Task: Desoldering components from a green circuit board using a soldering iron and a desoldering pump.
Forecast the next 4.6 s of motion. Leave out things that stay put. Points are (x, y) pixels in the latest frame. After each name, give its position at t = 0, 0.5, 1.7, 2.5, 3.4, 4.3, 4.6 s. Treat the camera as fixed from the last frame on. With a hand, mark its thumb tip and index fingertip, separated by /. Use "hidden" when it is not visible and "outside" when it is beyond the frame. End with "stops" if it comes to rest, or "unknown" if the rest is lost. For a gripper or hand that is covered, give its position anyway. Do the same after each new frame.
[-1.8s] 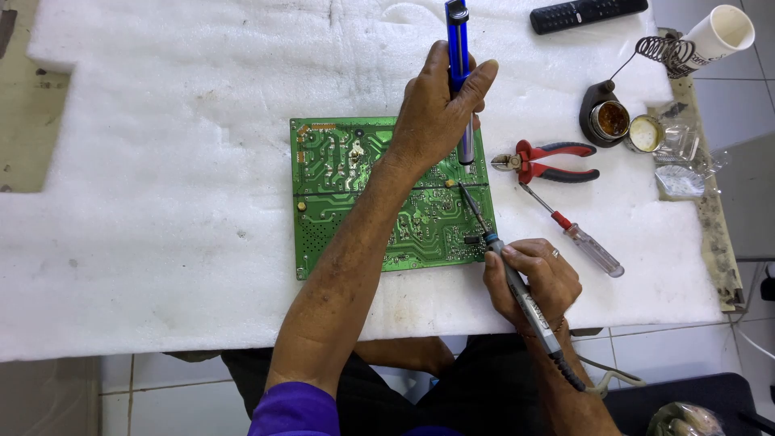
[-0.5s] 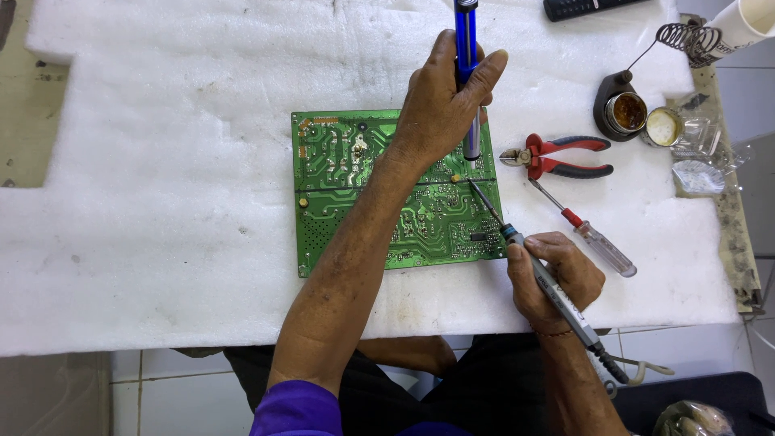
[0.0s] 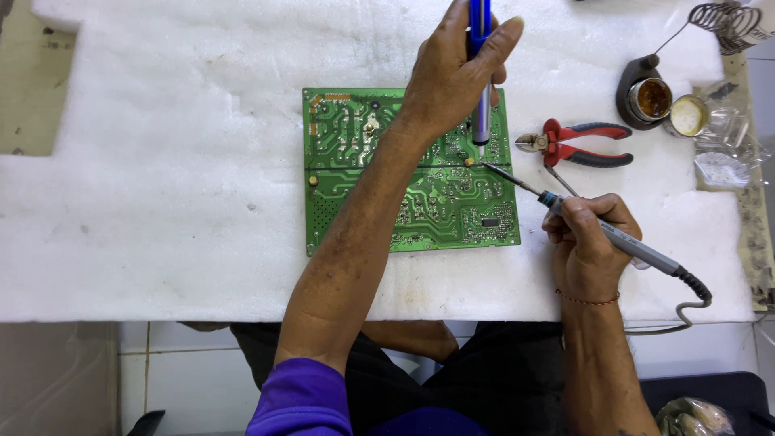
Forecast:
blue and silver desoldering pump: (481, 55) (483, 59) (482, 56) (455, 43) (471, 99) (451, 92) (454, 93)
gray soldering iron: (584, 218) (585, 221) (599, 228) (586, 223) stops
left hand: (513, 30)/(500, 34) (515, 34)/(503, 36) (515, 26)/(501, 37) (485, 8)/(473, 21) (512, 92)/(489, 87) (485, 76)/(467, 79) (487, 77)/(469, 82)
right hand: (570, 202)/(575, 216) (573, 200)/(579, 217) (589, 209)/(590, 222) (571, 200)/(578, 216) stops

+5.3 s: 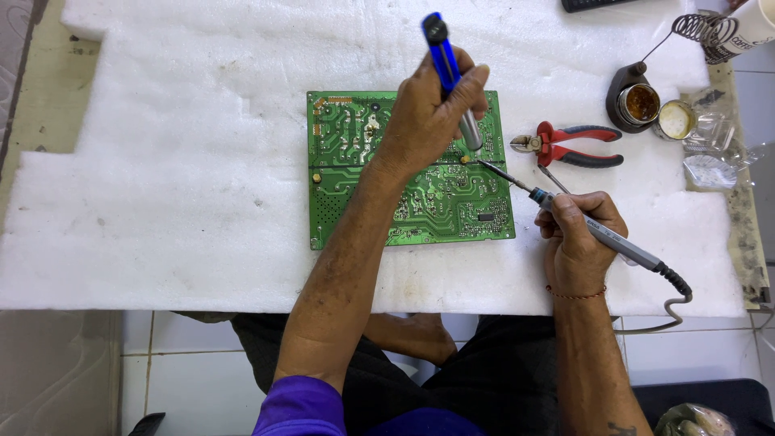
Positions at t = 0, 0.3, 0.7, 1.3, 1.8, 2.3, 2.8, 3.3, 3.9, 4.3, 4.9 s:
blue and silver desoldering pump: (454, 90) (416, 66) (399, 88) (590, 357) (482, 198) (419, 104) (438, 119) (445, 122) (419, 112) (418, 111) (432, 116)
gray soldering iron: (574, 217) (576, 218) (575, 217) (572, 216) (543, 201) (575, 220) (574, 219) (575, 219) (585, 226) (582, 223) (571, 227)
left hand: (477, 73)/(477, 78) (400, 25)/(424, 30) (362, 18)/(416, 71) (763, 411)/(766, 272) (677, 305)/(689, 270) (434, 98)/(423, 86) (461, 117)/(443, 106) (466, 122)/(450, 108) (429, 105)/(421, 96) (431, 105)/(421, 98) (449, 113)/(434, 100)

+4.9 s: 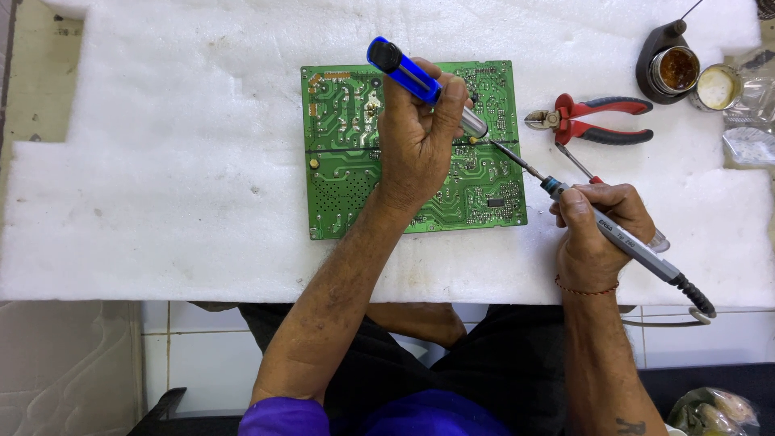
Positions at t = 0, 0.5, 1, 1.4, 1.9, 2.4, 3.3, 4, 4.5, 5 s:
blue and silver desoldering pump: (435, 94) (434, 93) (431, 95) (430, 89) (433, 94) (392, 89) (417, 67) (462, 74) (469, 76) (472, 80)
gray soldering iron: (590, 214) (572, 233) (563, 240) (569, 234) (569, 233) (578, 228) stops
left hand: (454, 91)/(438, 76) (454, 90)/(438, 78) (451, 90)/(436, 78) (450, 88)/(434, 74) (450, 88)/(436, 75) (380, 59)/(397, 60) (389, 28)/(424, 22) (483, 71)/(471, 50) (495, 78)/(480, 58) (499, 81)/(485, 59)
right hand: (571, 193)/(583, 201) (549, 204)/(566, 212) (540, 206)/(554, 214) (548, 207)/(564, 217) (548, 205)/(564, 213) (556, 203)/(571, 209) (558, 203)/(570, 205) (558, 202)/(571, 205) (556, 204)/(570, 208) (552, 204)/(566, 211)

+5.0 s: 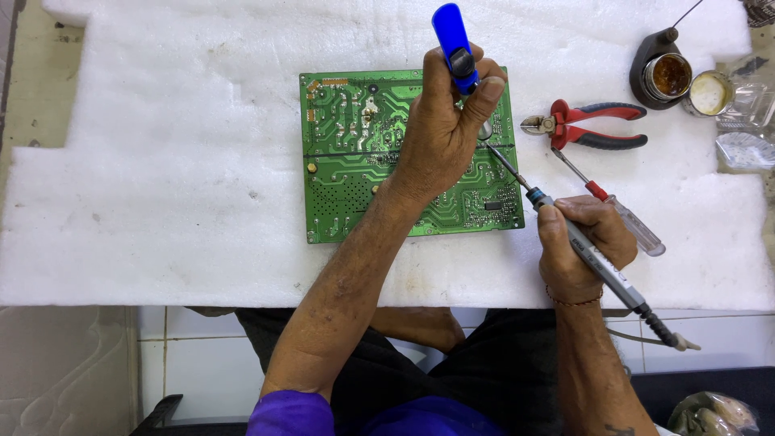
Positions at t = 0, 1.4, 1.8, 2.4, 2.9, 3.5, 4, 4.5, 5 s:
blue and silver desoldering pump: (467, 84) (465, 83) (472, 81) (480, 80) (420, 67) (430, 76) stops
gray soldering iron: (573, 233) (577, 231) (583, 225) (583, 225) (589, 230) (579, 230) (578, 229) (577, 227) (566, 235)
left hand: (494, 85)/(481, 63) (493, 84)/(478, 64) (499, 86)/(484, 65) (506, 87)/(492, 57) (433, 58)/(429, 43) (450, 70)/(437, 49) stops
right hand: (548, 207)/(562, 214) (555, 204)/(567, 209) (562, 199)/(572, 209) (562, 200)/(574, 210) (570, 204)/(581, 209) (558, 206)/(569, 209) (558, 206)/(569, 208) (555, 205)/(568, 206) (540, 208)/(556, 213)

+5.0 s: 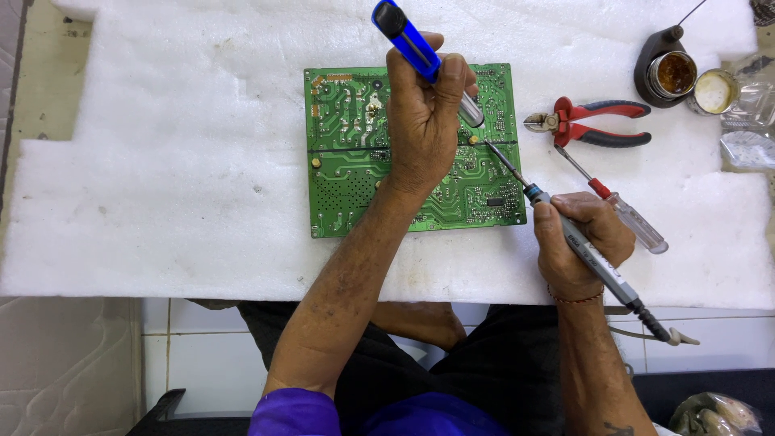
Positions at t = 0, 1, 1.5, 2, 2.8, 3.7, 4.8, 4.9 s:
blue and silver desoldering pump: (434, 70) (435, 72) (433, 73) (433, 73) (432, 71) (432, 72) (406, 70) (397, 69)
gray soldering iron: (568, 230) (530, 245) (531, 244) (542, 242) (580, 223) (570, 223) stops
left hand: (453, 64)/(441, 47) (450, 66)/(441, 51) (452, 66)/(440, 50) (449, 68)/(439, 48) (444, 66)/(438, 48) (446, 66)/(438, 49) (392, 40)/(412, 30) (341, 25)/(415, 64)
right hand: (542, 203)/(558, 208) (508, 215)/(523, 219) (510, 214)/(527, 221) (519, 213)/(537, 219) (555, 196)/(567, 205) (547, 198)/(560, 205) stops

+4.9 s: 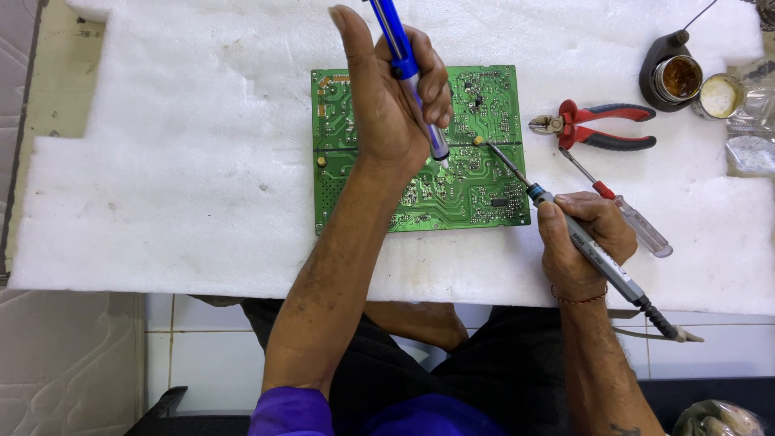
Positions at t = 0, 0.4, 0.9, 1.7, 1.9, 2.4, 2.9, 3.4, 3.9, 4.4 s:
blue and silver desoldering pump: (406, 68) (441, 103) (456, 38) (486, 68) (490, 75) (430, 56) (429, 57) (415, 51) (452, 66) (456, 71)
gray soldering iron: (573, 229) (573, 228) (575, 226) (575, 226) (597, 229) (590, 226) (613, 222) (631, 224) (603, 226) (576, 228)
left hand: (351, 24)/(424, 63) (417, 60)/(479, 60) (465, 26)/(460, 8) (511, 77)/(494, 53) (511, 81)/(498, 55) (444, 50)/(433, 29) (441, 50)/(434, 32) (421, 46)/(416, 27) (469, 63)/(462, 47) (471, 65)/(463, 49)
right hand: (549, 203)/(563, 208) (549, 202)/(564, 209) (550, 202)/(565, 207) (552, 202)/(567, 206) (573, 202)/(583, 210) (568, 201)/(579, 205) (599, 197)/(604, 203) (619, 199)/(623, 210) (581, 202)/(589, 206) (553, 204)/(570, 205)

